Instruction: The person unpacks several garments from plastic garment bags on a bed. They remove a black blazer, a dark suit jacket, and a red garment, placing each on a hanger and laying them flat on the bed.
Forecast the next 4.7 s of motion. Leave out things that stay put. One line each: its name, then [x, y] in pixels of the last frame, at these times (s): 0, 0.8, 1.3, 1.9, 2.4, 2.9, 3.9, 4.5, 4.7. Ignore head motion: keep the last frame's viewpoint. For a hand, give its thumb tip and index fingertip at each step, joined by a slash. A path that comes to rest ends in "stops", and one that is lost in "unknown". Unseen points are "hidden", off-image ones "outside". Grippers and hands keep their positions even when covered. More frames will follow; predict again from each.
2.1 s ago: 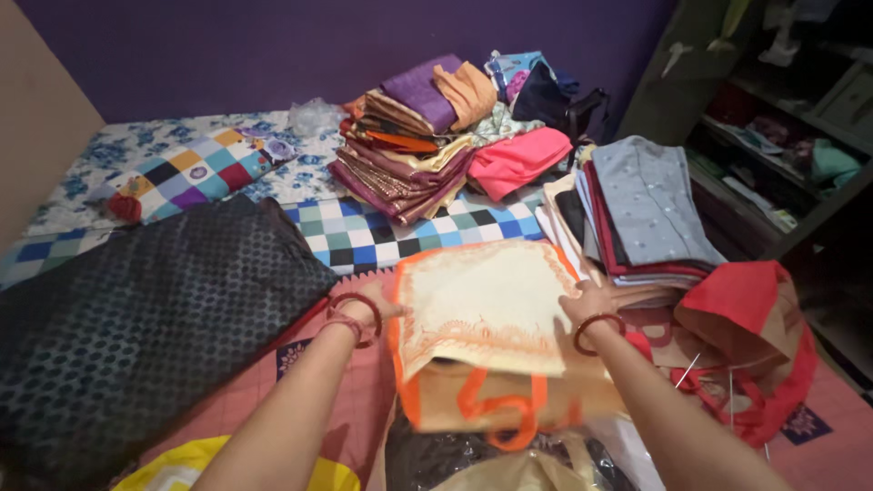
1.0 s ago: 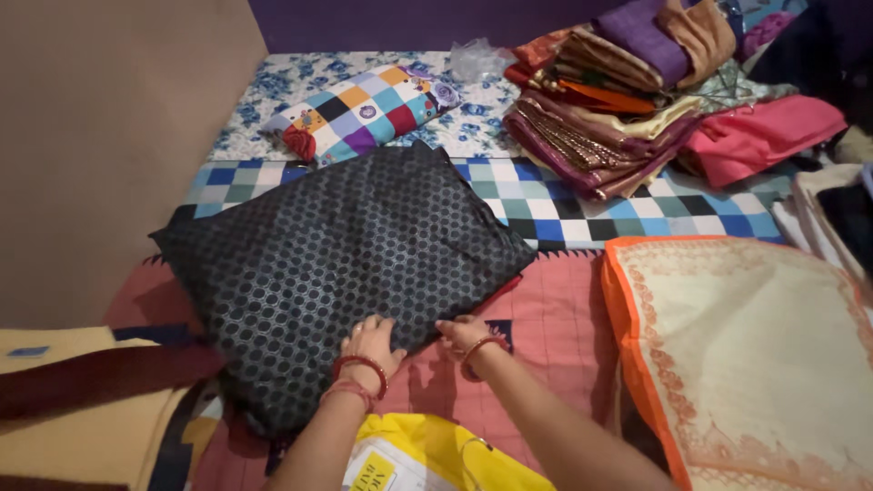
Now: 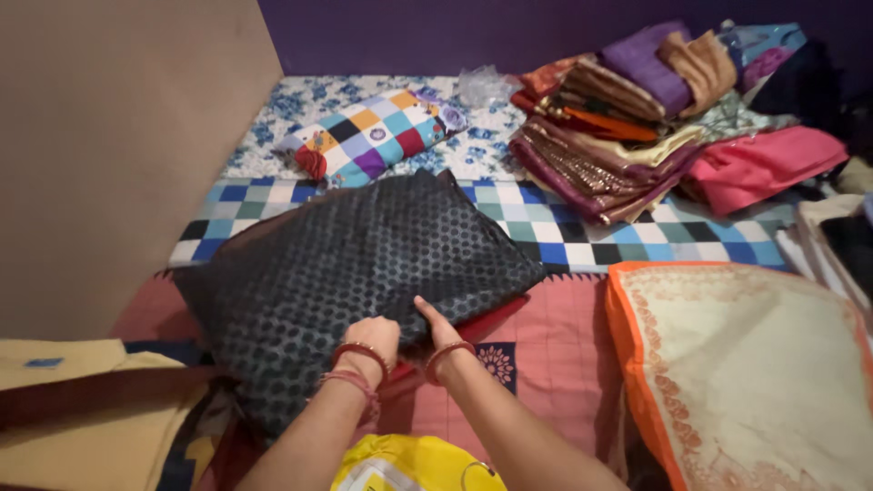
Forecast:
black dotted garment bag: [362, 280] outside hidden outside outside outside outside hidden hidden
left hand: [382, 347]/[384, 343] [601, 290]/[698, 210] outside/[606, 422] [480, 444]/[482, 416] outside outside outside outside outside
right hand: [418, 303]/[402, 315] [694, 324]/[671, 281] outside [636, 432]/[611, 420] outside outside outside outside outside

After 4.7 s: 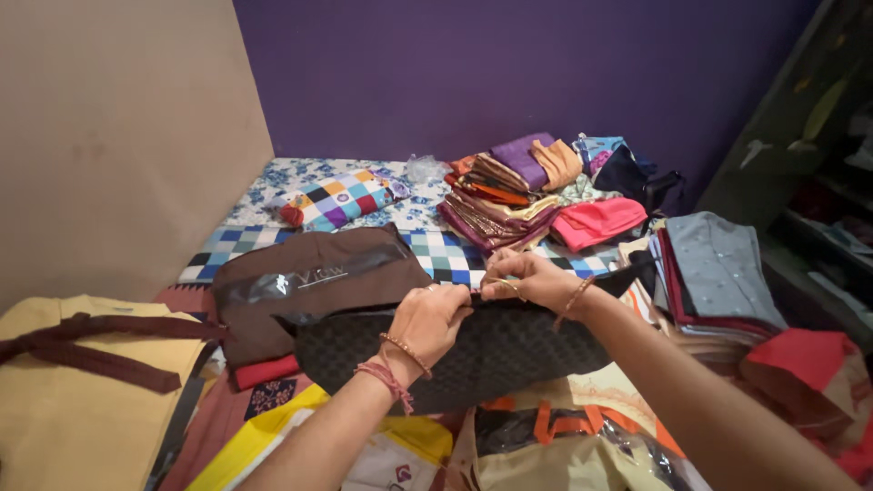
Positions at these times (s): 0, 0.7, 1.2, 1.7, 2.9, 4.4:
black dotted garment bag: [471, 348] [467, 340] [466, 350] [465, 355] [468, 366] [459, 407]
left hand: [468, 311]/[462, 307] [448, 295]/[442, 289] [453, 292]/[461, 292] [463, 276]/[465, 278] [440, 301]/[447, 294] [426, 386]/[419, 359]
right hand: [486, 300]/[485, 299] [479, 302]/[475, 289] [467, 283]/[466, 279] [463, 284]/[470, 282] [502, 284]/[507, 292] [480, 372]/[479, 343]

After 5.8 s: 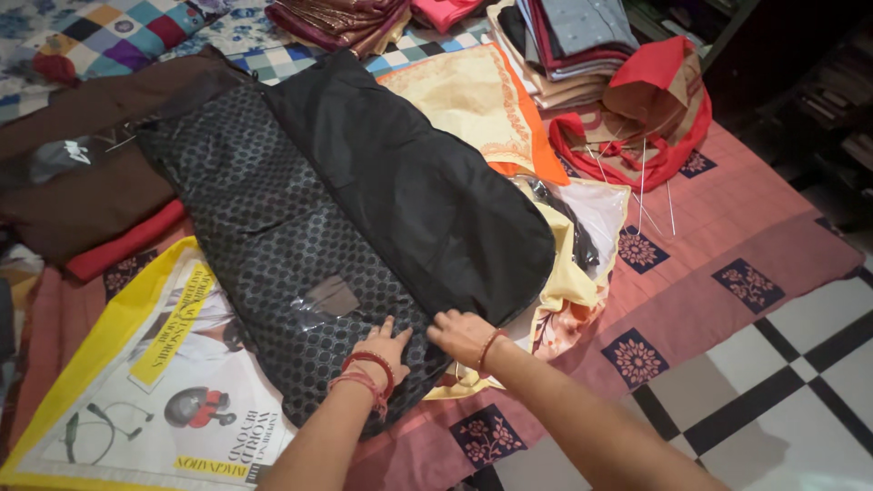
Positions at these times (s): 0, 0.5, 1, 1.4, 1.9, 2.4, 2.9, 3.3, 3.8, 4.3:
black dotted garment bag: [355, 232] [362, 230] [362, 235] [354, 234] [352, 202] [445, 163] [485, 86] [464, 24] outside outside
left hand: [405, 373]/[410, 327] [442, 334]/[438, 313] [437, 313]/[427, 311] [433, 304]/[426, 306] [434, 252]/[424, 246] [384, 126]/[371, 128] [304, 140]/[283, 138] [276, 22]/outside outside outside
right hand: [446, 343]/[440, 336] [445, 318]/[452, 325] [463, 334]/[474, 353] [444, 315]/[446, 327] [470, 263]/[482, 257] [577, 24]/[565, 13] outside outside outside outside

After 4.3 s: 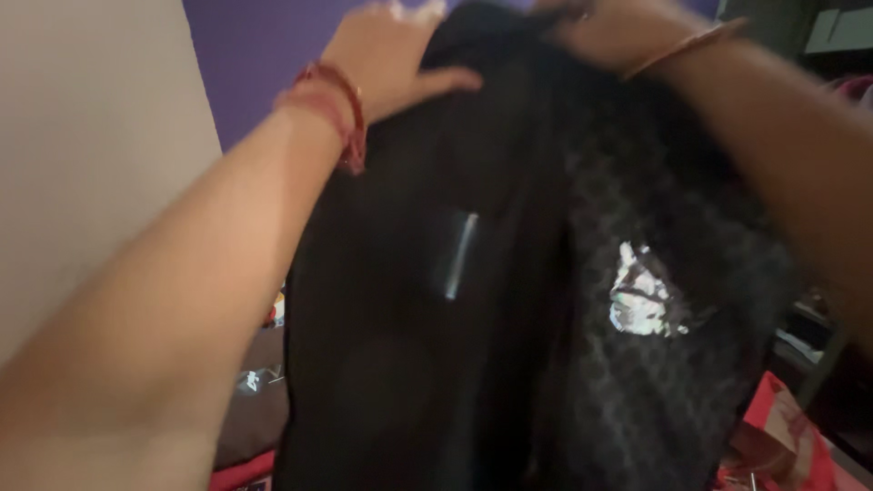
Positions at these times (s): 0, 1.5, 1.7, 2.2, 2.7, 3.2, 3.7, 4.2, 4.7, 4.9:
black dotted garment bag: [532, 286] outside outside outside outside outside [503, 440] [485, 439] [499, 407] [502, 406]
left hand: [473, 85]/[438, 21] outside outside outside outside outside outside outside/[388, 459] [368, 405]/[365, 375] [385, 383]/[388, 358]
right hand: [549, 35]/[542, 27] outside outside outside outside outside outside [439, 479]/[436, 478] [467, 409]/[476, 379] [471, 372]/[472, 356]

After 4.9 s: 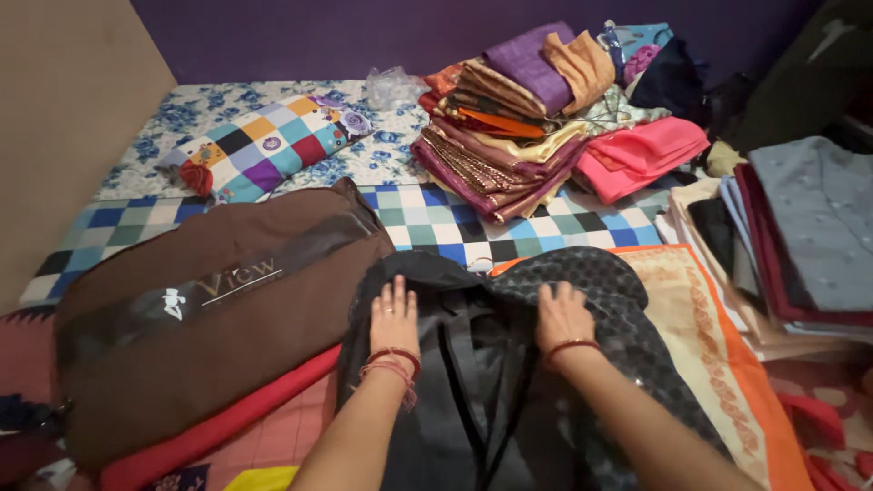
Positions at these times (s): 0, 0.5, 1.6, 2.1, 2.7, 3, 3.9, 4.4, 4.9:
black dotted garment bag: [587, 368] [577, 343] [579, 348] [579, 373] [573, 378] [568, 373] [587, 396] [672, 477] outside
black blazer on a hanger: [471, 409] [471, 409] [469, 420] [464, 445] [464, 437] [460, 431] [462, 424] [472, 453] outside
left hand: [409, 324]/[412, 287] [422, 287]/[436, 261] [477, 303]/[483, 282] [446, 288]/[451, 279] [433, 303]/[435, 296] [429, 312]/[430, 305] [422, 323]/[420, 276] [416, 372]/[395, 325] [304, 397]/[358, 345]
right hand: [541, 317]/[543, 292] [485, 296]/[491, 292] [476, 326]/[476, 317] [469, 334]/[469, 336] [482, 327]/[474, 331] [480, 336]/[479, 342] [508, 339]/[504, 350] [575, 280]/[572, 298] [816, 225]/[796, 236]

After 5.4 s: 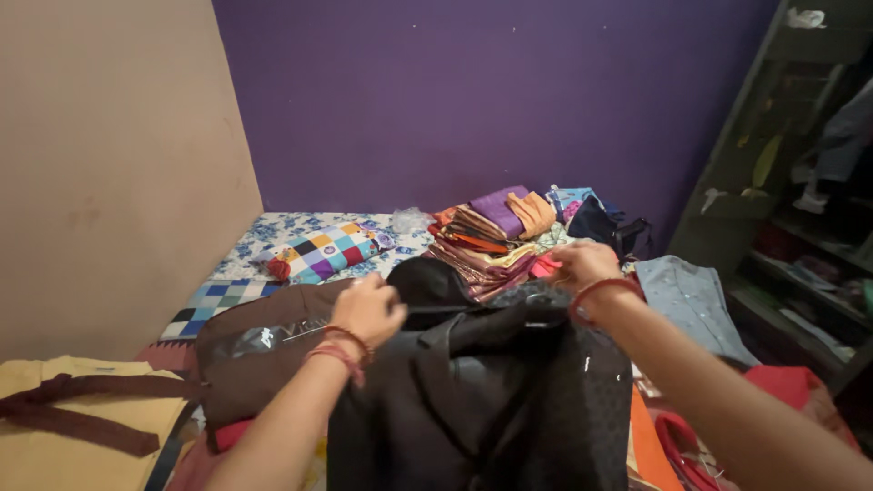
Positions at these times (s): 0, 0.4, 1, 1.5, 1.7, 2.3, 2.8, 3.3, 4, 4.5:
black dotted garment bag: [587, 402] [579, 412] [579, 412] [576, 423] [584, 430] [604, 430] [604, 453] [547, 321] [494, 200] [327, 400]
black blazer on a hanger: [457, 416] [465, 419] [454, 418] [457, 412] [464, 417] [470, 418] [471, 410] [474, 404] [518, 374] [515, 344]
left hand: [403, 315]/[392, 311] [441, 343]/[426, 324] [470, 354]/[451, 327] [485, 337]/[464, 320] [473, 335]/[456, 318] [454, 326]/[439, 298] [461, 303]/[444, 275] [416, 239]/[412, 228] [362, 248]/[362, 247] [344, 270]/[336, 284]
right hand: [556, 247]/[554, 251] [542, 244]/[538, 247] [514, 244]/[512, 250] [548, 332]/[566, 308] [578, 314]/[576, 301] [622, 318]/[620, 308] [561, 299]/[547, 254] [509, 267]/[512, 239] [562, 240]/[559, 207] [585, 201]/[586, 168]

